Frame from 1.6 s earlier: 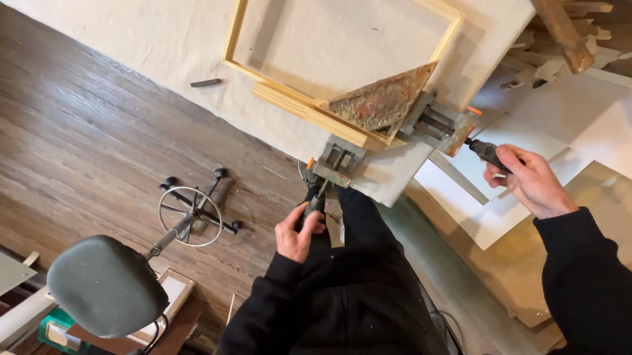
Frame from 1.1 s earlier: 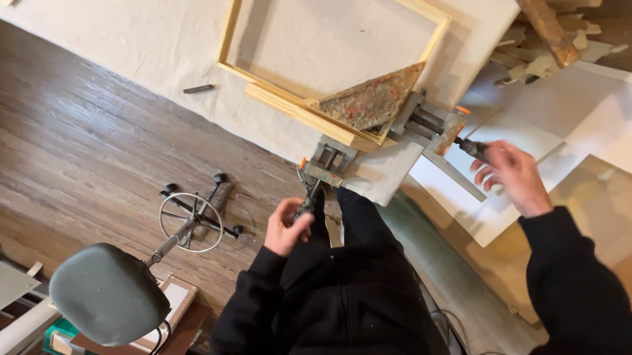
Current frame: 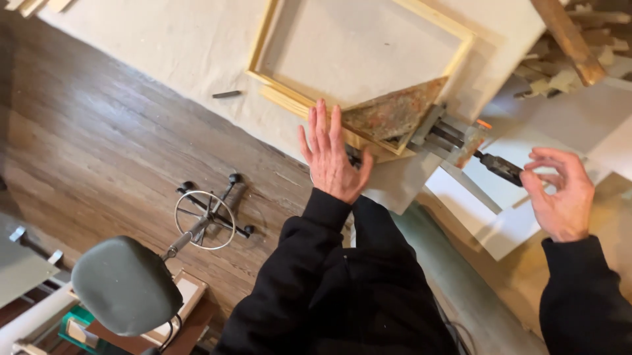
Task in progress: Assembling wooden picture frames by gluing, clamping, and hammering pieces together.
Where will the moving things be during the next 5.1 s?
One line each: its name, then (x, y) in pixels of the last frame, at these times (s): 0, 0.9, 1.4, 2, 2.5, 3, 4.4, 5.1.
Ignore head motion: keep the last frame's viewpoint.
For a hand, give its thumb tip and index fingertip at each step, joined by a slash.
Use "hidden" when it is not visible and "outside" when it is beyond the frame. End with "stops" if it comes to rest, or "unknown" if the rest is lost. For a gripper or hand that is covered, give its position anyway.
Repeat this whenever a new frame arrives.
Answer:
rectangular wooden picture frame: (359, 59) (359, 59) (378, 60) (369, 30) (355, 8) (354, 31) (366, 18) (366, 18)
paint-stained triangular plate: (397, 112) (345, 51) (364, 57) stops
yellow and black utility knife: hidden hidden hidden hidden outside outside (283, 26) (397, 181)
black clamp screw handle: (329, 218) (322, 204) stops
left hand: (371, 150)/(334, 106) (336, 78)/(325, 18) (250, 36)/(241, 28) outside unknown
right hand: (523, 169)/(536, 152) (497, 103)/(514, 91) (467, 31)/(479, 17) (509, 4)/(508, 8) (279, 122)/(295, 115) (246, 66)/(252, 60) (375, 159)/(389, 146) (402, 151)/(414, 138)

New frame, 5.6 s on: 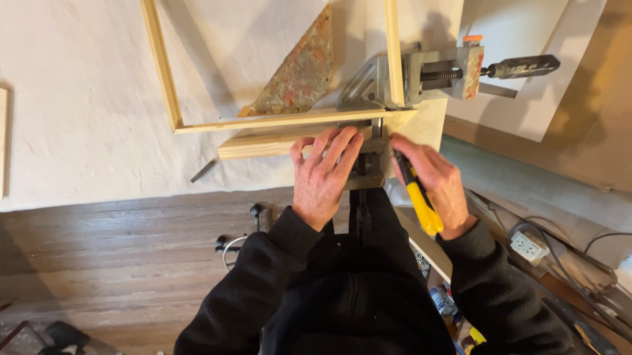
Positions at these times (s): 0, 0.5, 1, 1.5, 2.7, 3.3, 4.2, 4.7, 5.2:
rectangular wooden picture frame: (276, 41) (276, 41) (276, 41) (276, 41) (276, 41) (283, 55) (267, 66) (267, 60) (263, 63)
paint-stained triangular plate: (301, 74) (301, 74) (301, 74) (301, 74) (301, 74) (301, 74) (301, 74) (339, 87) (346, 96)
yellow and black utility knife: (416, 192) (411, 195) (419, 197) (426, 199) (135, 205) (72, 154) stops
left hand: (346, 165)/(357, 134) (346, 165)/(356, 136) (344, 164)/(355, 133) (349, 159)/(355, 135) (196, 299)/(221, 308) (156, 157)/(134, 135) (173, 128)/(160, 110) (314, 95)/(319, 57) (325, 98)/(332, 64)
right hand: (399, 157)/(399, 139) (394, 160)/(392, 142) (402, 167)/(401, 146) (401, 169)/(402, 150) (136, 217)/(127, 201) outside (360, 8)/outside outside outside

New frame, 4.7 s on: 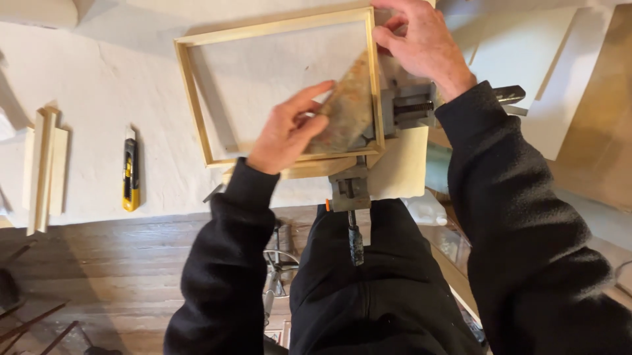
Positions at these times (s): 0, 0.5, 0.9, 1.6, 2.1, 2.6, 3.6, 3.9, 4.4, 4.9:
rectangular wooden picture frame: (284, 89) (280, 92) (276, 94) (270, 95) (267, 99) (269, 92) stops
paint-stained triangular plate: (346, 113) (352, 122) (344, 127) (329, 140) (329, 141) (334, 129) (332, 113) (340, 117) (340, 114) (344, 113)
mitred wooden spacer strip: (301, 170) (301, 170) (301, 170) (283, 171) (287, 172) (289, 170) (308, 165) (317, 169) stops
black clamp screw handle: (355, 246) (355, 246) (355, 246) (355, 246) (355, 246) (355, 246) (355, 246) (339, 246) stops
left hand: (322, 121)/(327, 87) (333, 123)/(340, 93) (305, 149)/(294, 108) (263, 172)/(271, 156) (262, 178)/(270, 160) (259, 185)/(267, 158) (320, 181)/(336, 164) (331, 182)/(346, 166) (331, 180)/(345, 166) (335, 179)/(346, 165)
right hand: (376, 32)/(374, 3) (373, 33)/(372, 6) (356, 97)/(342, 56) (357, 157)/(308, 128) (355, 153)/(310, 129) (365, 121)/(340, 86) (384, 201)/(386, 190) (333, 259)/(352, 233) (336, 254)/(347, 239) (335, 254)/(347, 243)

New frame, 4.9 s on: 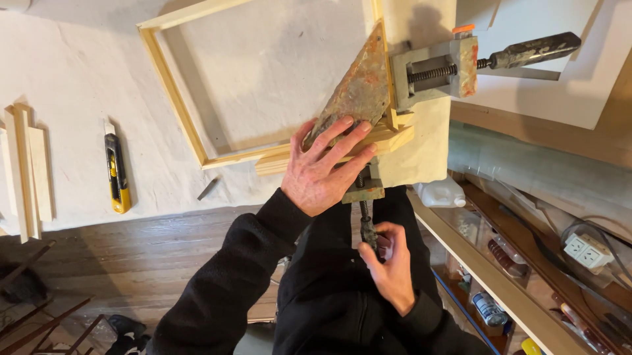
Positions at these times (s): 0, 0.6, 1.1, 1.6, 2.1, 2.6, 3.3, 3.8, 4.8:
rectangular wooden picture frame: (275, 74) (275, 74) (275, 74) (278, 72) (278, 72) (272, 71) (289, 69) stops
paint-stained triangular plate: (360, 89) (360, 89) (359, 88) (356, 101) (354, 98) (353, 98) (364, 99) (358, 93) (367, 90)
black clamp screw handle: (368, 239) (368, 240) (365, 241) (364, 239) (360, 237) (360, 237) (360, 237) (364, 241) (383, 227)
left hand: (359, 164)/(371, 148) (360, 165)/(370, 147) (359, 167)/(370, 148) (276, 145)/(288, 124) (272, 148)/(284, 138) (267, 151)/(280, 143) (349, 166)/(360, 149) (346, 165)/(358, 149) (396, 156)/(402, 116)
right hand: (364, 243)/(375, 230) (380, 232)/(362, 229) (375, 228)/(353, 240) (375, 234)/(378, 218) (379, 149)/(359, 119) (378, 146)/(359, 117) (399, 214)/(409, 203) (373, 233)/(359, 236) outside

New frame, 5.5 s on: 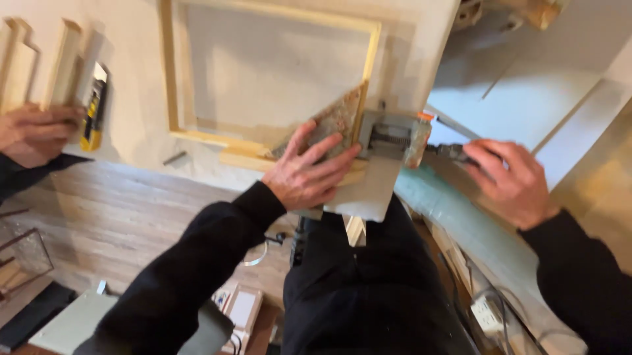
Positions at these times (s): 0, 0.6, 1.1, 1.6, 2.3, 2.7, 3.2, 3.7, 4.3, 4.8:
paint-stained triangular plate: (336, 120) (338, 118) (337, 118) (333, 115) (333, 113) (338, 107) (360, 108) (358, 96) (359, 99) (360, 101)
black clamp screw handle: (297, 248) (297, 248) (297, 248) (297, 248) (297, 248) (297, 248) (295, 245) (283, 248) (283, 248) (296, 234)
black clamp screw handle: (469, 155) (478, 159) (473, 157) (468, 150) (459, 150) (464, 150) (476, 171) (478, 147) (480, 169) (480, 169)
left hand: (330, 182)/(344, 161) (332, 181)/(346, 161) (330, 181)/(344, 162) (331, 180)/(343, 160) (328, 180)/(337, 162) (328, 178)/(340, 155) (335, 179)/(352, 150) (339, 177)/(353, 146) (335, 177)/(350, 148) (341, 177)/(359, 148)
right hand: (466, 165)/(468, 147) (472, 170)/(481, 155) (477, 160)/(474, 136) (466, 163)/(469, 135) (441, 153)/(455, 153) (441, 154)/(463, 163) (315, 252)/(308, 240) (465, 145)/(485, 145) (440, 227)/(450, 234) (306, 224)/(288, 228)

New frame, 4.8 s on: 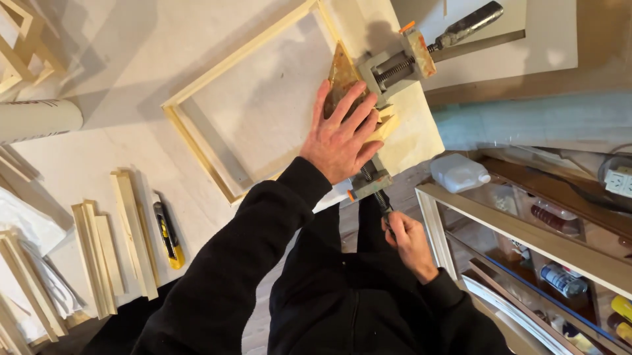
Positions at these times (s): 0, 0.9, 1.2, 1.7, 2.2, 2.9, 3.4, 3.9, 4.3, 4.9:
rectangular wooden picture frame: (272, 99) (269, 106) (267, 104) (274, 103) (277, 104) (295, 97) (287, 97) (292, 96) (299, 99) (307, 89)
paint-stained triangular plate: (344, 87) (338, 112) stops
mitred wooden spacer strip: (385, 128) (334, 162) (333, 162) (325, 168) (324, 169) (325, 173) (325, 176) (327, 176) (328, 175) (335, 166)
left hand: (379, 145)/(372, 114) (285, 176)/(289, 165) (284, 178)/(293, 168) (288, 176)/(295, 168) (287, 177)/(293, 170) (286, 180)/(289, 173) (288, 180)/(297, 169) (290, 184)/(299, 172) (288, 186)/(293, 175) (303, 183)/(305, 162)
right hand: (392, 214)/(383, 231) (343, 177)/(386, 126) (345, 176)/(386, 126) (350, 171)/(373, 133) (352, 171)/(376, 132) (380, 126)/(389, 123) (376, 132)/(386, 126) (381, 131)/(394, 128) (382, 132)/(391, 129) (378, 130)/(387, 129)

